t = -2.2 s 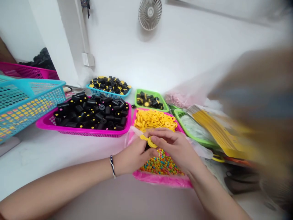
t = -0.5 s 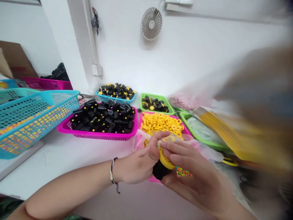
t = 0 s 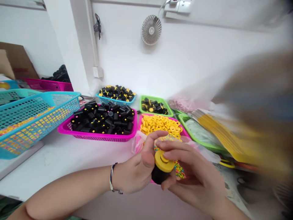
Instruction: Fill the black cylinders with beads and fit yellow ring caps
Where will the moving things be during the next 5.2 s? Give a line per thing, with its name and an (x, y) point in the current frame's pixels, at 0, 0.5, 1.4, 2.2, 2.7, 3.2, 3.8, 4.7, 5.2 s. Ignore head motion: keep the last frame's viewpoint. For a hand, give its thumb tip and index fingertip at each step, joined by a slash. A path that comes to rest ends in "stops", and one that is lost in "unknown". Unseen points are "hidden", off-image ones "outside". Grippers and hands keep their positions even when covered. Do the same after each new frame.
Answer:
black plastic cylinder: (161, 172) (156, 176) hidden hidden hidden hidden hidden hidden hidden
yellow ring cap: (164, 161) (159, 169) hidden hidden hidden hidden hidden hidden hidden
black plastic cylinder: hidden hidden hidden hidden hidden (148, 121) (158, 137) (157, 134) (157, 137)
black plastic cylinder: hidden hidden hidden hidden hidden (146, 137) (152, 156) (140, 136) (143, 137)
black plastic cylinder: hidden hidden hidden hidden hidden (144, 149) (163, 158) (170, 153) (168, 152)
left hand: (150, 152)/(170, 137) (146, 147)/(172, 145) (93, 106)/(92, 102) (101, 99)/(101, 94) (139, 120)/(140, 119) (143, 116)/(150, 123) (162, 146)/(160, 132) (165, 149)/(145, 132) (166, 150)/(162, 129)
right hand: (162, 179)/(165, 157) (161, 187)/(160, 167) (150, 95)/(154, 85) (140, 136)/(137, 140) (154, 142)/(148, 139) (147, 150)/(149, 134) (147, 159)/(151, 144) (161, 141)/(160, 130) (156, 148)/(152, 140)

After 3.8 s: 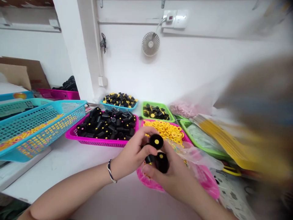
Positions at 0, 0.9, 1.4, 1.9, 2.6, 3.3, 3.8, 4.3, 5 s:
black plastic cylinder: (156, 142) (156, 139) (156, 142) (169, 174) (162, 152) (163, 154) stops
black plastic cylinder: (151, 159) (140, 140) (143, 142) (155, 166) (151, 150) (155, 153) stops
black plastic cylinder: (162, 162) (168, 157) (167, 157) (166, 149) (154, 138) (153, 140) (153, 140) stops
small pink scoop: hidden hidden hidden hidden (175, 162) (175, 166) (172, 165) (171, 162) (169, 155)
left hand: (159, 149)/(159, 137) (162, 152)/(144, 136) (163, 154)/(161, 134) (173, 198)/(175, 173) (165, 160)/(164, 148) (166, 162)/(165, 149) (165, 163)/(165, 150) (168, 162)/(165, 150) (167, 164)/(166, 152)
right hand: (147, 163)/(150, 149) (159, 146)/(158, 135) (155, 152)/(152, 144) (185, 142)/(160, 139) (173, 163)/(177, 165) (177, 169)/(174, 172) (175, 168)/(170, 172) (173, 173)/(166, 174) (172, 160)/(170, 156)

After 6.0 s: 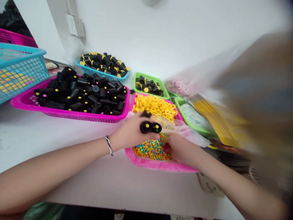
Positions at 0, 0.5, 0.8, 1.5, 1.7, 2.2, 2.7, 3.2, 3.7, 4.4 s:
black plastic cylinder: (156, 128) (157, 129) (156, 128) (156, 129) (157, 130) (157, 130) (158, 134) (158, 135) (157, 129) (154, 124)
black plastic cylinder: (146, 127) (146, 128) (146, 128) (148, 129) (148, 129) (147, 128) (147, 132) (148, 133) (145, 130) (142, 124)
small pink scoop: (167, 146) (161, 143) (160, 142) (158, 124) (157, 121) (174, 128) (168, 142) stops
left hand: (161, 137)/(158, 126) (161, 138)/(158, 125) (161, 137)/(159, 126) (162, 140)/(156, 131) (162, 140)/(157, 131) (161, 141)/(160, 127) (162, 144)/(160, 130) (162, 147)/(161, 133) (163, 140)/(160, 128) (161, 131)/(157, 124)
right hand: (167, 149)/(165, 154) (162, 148)/(153, 148) (160, 145)/(155, 142) (165, 124)/(155, 123) (166, 121)/(154, 122) (180, 129)/(167, 130) (157, 116)/(156, 111) (166, 112)/(164, 117) (163, 121)/(157, 123) (163, 130)/(153, 121)

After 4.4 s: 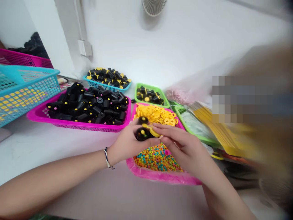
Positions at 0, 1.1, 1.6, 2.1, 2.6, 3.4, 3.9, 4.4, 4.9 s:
black plastic cylinder: (153, 134) (166, 162) (165, 152) (161, 144) hidden hidden hidden hidden hidden
black plastic cylinder: (142, 134) (151, 154) (146, 148) (145, 144) (145, 142) (150, 139) (150, 141) (151, 150) (155, 157)
black plastic cylinder: (143, 121) (154, 137) (151, 129) (147, 125) (146, 128) (145, 127) (145, 126) (148, 130) (154, 134)
yellow ring cap: (154, 131) (169, 160) (168, 148) (162, 141) hidden hidden hidden hidden hidden
yellow ring cap: hidden hidden hidden hidden hidden (155, 130) (152, 138) (154, 148) (161, 154)
left hand: (160, 141)/(157, 134) (173, 183)/(172, 156) (174, 168)/(166, 160) (167, 158)/(163, 144) (162, 151)/(154, 147) (162, 147)/(158, 141) (163, 150)/(162, 138) (164, 161)/(163, 149) (171, 179)/(170, 170)
right hand: (161, 140)/(152, 131) (159, 166)/(153, 145) (162, 159)/(166, 140) (163, 155)/(162, 140) (164, 98)/(167, 88) (165, 133)/(159, 130) (164, 149)/(156, 144) (157, 156)/(153, 147) (165, 160)/(166, 149)

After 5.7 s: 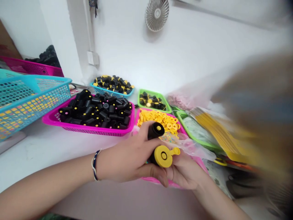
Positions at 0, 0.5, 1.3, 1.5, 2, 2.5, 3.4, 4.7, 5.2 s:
black plastic cylinder: (158, 156) (156, 164) (174, 121) (163, 93) hidden hidden hidden hidden hidden
black plastic cylinder: (156, 131) (158, 138) (147, 116) (150, 127) (155, 154) (153, 146) (154, 152) (152, 153) (159, 148)
small pink scoop: (173, 157) (173, 157) (173, 157) (173, 157) (170, 157) (168, 157) (165, 151) (172, 159) (172, 159)
yellow ring cap: (163, 156) (161, 165) (176, 127) (164, 89) hidden hidden hidden hidden hidden
left hand: (168, 182)/(169, 151) (164, 185)/(163, 159) (152, 126)/(159, 127) (154, 134)/(158, 124) (157, 162)/(162, 154) (156, 153)/(159, 145) (156, 161)/(163, 148) (155, 161)/(156, 151) (165, 159)/(160, 144)
right hand: (161, 158)/(154, 149) (163, 169)/(154, 152) (170, 109)/(169, 107) (169, 86)/(182, 74) unknown

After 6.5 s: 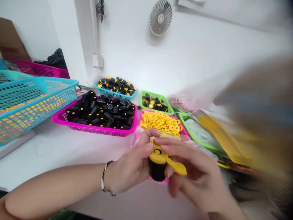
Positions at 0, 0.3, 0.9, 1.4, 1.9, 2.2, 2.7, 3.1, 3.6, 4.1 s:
black plastic cylinder: (157, 167) (160, 161) hidden hidden hidden hidden hidden hidden hidden hidden
yellow ring cap: (158, 155) (166, 164) (160, 165) hidden hidden hidden hidden hidden hidden hidden
left hand: (154, 144)/(164, 144) (170, 179)/(174, 164) (152, 158)/(169, 161) (115, 97)/(118, 96) (103, 104)/(103, 98) (108, 109)/(108, 104) unknown
right hand: (165, 175)/(162, 155) (177, 166)/(168, 140) (165, 153)/(156, 148) unknown

